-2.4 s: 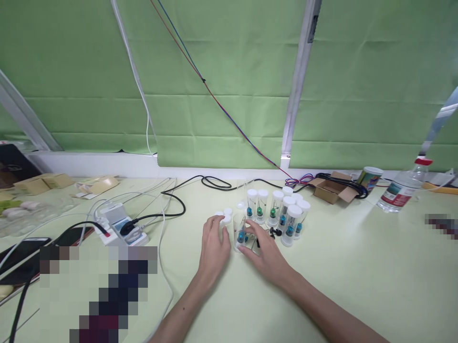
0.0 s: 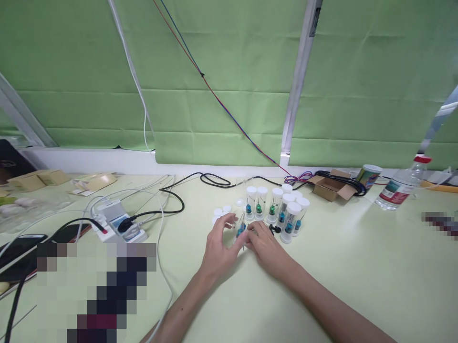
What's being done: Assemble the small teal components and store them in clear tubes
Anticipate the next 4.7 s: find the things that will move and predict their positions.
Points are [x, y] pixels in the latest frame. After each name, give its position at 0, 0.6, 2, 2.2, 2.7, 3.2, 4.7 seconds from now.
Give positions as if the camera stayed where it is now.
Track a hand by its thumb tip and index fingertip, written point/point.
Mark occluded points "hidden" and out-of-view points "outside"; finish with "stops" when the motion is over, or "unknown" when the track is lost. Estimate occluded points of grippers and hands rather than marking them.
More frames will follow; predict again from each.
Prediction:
small teal component: [240, 232] hidden [232, 232] [232, 232] [234, 230] [234, 230] [245, 240]
left hand: [243, 232]/[237, 217] [238, 227]/[232, 214] [242, 233]/[243, 219] [241, 233]/[244, 219] [241, 232]/[244, 218] [241, 232]/[241, 217] [223, 232]/[227, 231]
right hand: [250, 240]/[246, 245] [251, 237]/[247, 241] [264, 223]/[258, 224] [260, 225]/[255, 225] [258, 227]/[251, 227] [256, 229]/[253, 221] [244, 244]/[246, 217]

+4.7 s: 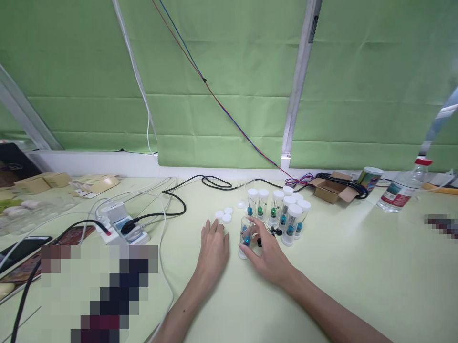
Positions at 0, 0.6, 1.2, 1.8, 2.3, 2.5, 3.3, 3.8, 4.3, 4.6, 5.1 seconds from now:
white tube cap: [221, 226] [224, 231] [230, 225] [233, 225] [235, 224] [235, 224] [236, 225] [235, 225] [230, 233] stops
small teal component: [247, 242] [248, 242] [256, 244] [254, 248] [253, 247] [254, 246] [255, 246] [254, 246] [253, 251] stops
left hand: [225, 234]/[229, 233] [225, 233]/[229, 231] [229, 219]/[236, 220] [232, 221]/[239, 220] [234, 223]/[241, 218] [241, 228]/[242, 217] [241, 228]/[242, 215] [239, 228]/[241, 216] [247, 234]/[239, 234] [246, 232]/[238, 236] [244, 231]/[237, 239]
right hand: [245, 246]/[247, 219] [245, 245]/[246, 222] [245, 244]/[243, 224] [243, 249]/[238, 231] [244, 246]/[238, 229] [245, 243]/[239, 228] [245, 243]/[240, 229] [245, 244]/[240, 229] [242, 252]/[247, 253] [243, 254]/[245, 253] [241, 254]/[240, 250]

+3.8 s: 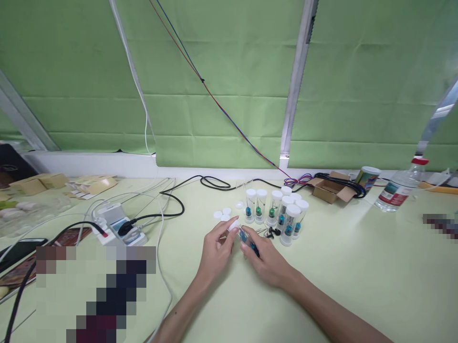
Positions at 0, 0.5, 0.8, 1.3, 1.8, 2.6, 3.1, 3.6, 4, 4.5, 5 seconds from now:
white tube cap: [233, 226] [228, 234] [228, 234] [228, 235] [228, 235] [228, 236] [227, 237] [229, 234] [230, 230] stops
left hand: [238, 229]/[240, 217] [245, 234]/[237, 234] [245, 233]/[237, 237] [242, 232]/[236, 239] [240, 232]/[236, 240] [236, 231]/[236, 240] [235, 230]/[235, 241] [239, 231]/[237, 233] [246, 236]/[235, 218] [243, 234]/[241, 229] [245, 236]/[234, 217]
right hand: [243, 245]/[238, 230] [241, 253]/[245, 254] [241, 255]/[244, 254] [240, 255]/[239, 251] [239, 255]/[236, 247] [239, 256]/[235, 247] [239, 256]/[234, 245] [240, 255]/[236, 247] [243, 248]/[238, 247] [240, 249]/[238, 249] [241, 248]/[237, 241]

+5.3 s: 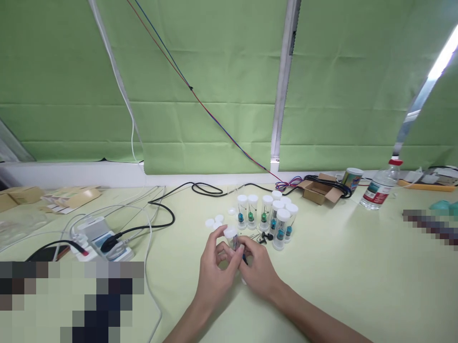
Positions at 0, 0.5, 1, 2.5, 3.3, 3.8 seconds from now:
clear plastic tube: [238, 247] [239, 260] [239, 264] [237, 266] [228, 238] [226, 205]
white tube cap: [230, 233] [234, 231] [234, 231] [232, 234] [229, 223] [225, 197]
small teal component: [241, 260] [240, 265] [239, 271] [237, 274] hidden hidden
left hand: [240, 248]/[227, 227] [239, 249]/[230, 226] [228, 241]/[228, 229] [228, 241]/[226, 228] [212, 239]/[216, 239] [213, 237]/[218, 239]
right hand: [235, 252]/[232, 248] [236, 250]/[239, 226] [234, 251]/[237, 226] [232, 256]/[232, 229] [224, 242]/[218, 216] [225, 215]/[220, 199]

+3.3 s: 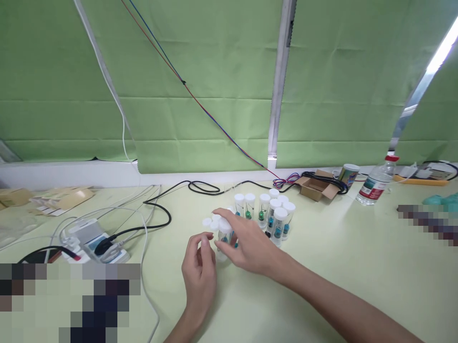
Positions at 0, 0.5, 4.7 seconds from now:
clear plastic tube: [224, 240] [222, 205] hidden
white tube cap: [225, 224] [221, 197] hidden
right hand: [220, 244]/[214, 218] [222, 215]/[216, 200] [251, 211]/[250, 193]

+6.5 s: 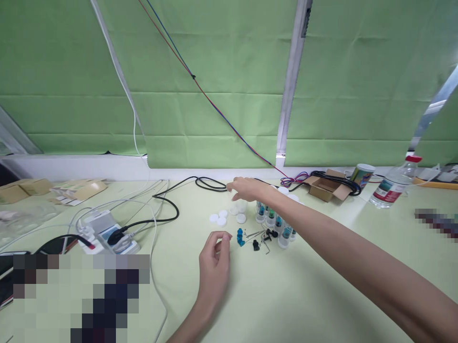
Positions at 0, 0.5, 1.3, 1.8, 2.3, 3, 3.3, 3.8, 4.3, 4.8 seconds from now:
left hand: [230, 235]/[233, 241] [229, 235]/[232, 242] [230, 237]/[234, 241] [230, 236]/[235, 240] [230, 236]/[234, 241] [240, 245]/[239, 237] stops
right hand: [233, 199]/[230, 193] [233, 205]/[226, 197] [236, 208]/[228, 193] [237, 212]/[229, 192] [237, 210]/[231, 189] [243, 232]/[243, 234] [252, 234]/[249, 239] [250, 240]/[244, 237] [253, 240]/[245, 235] [252, 240]/[246, 239]

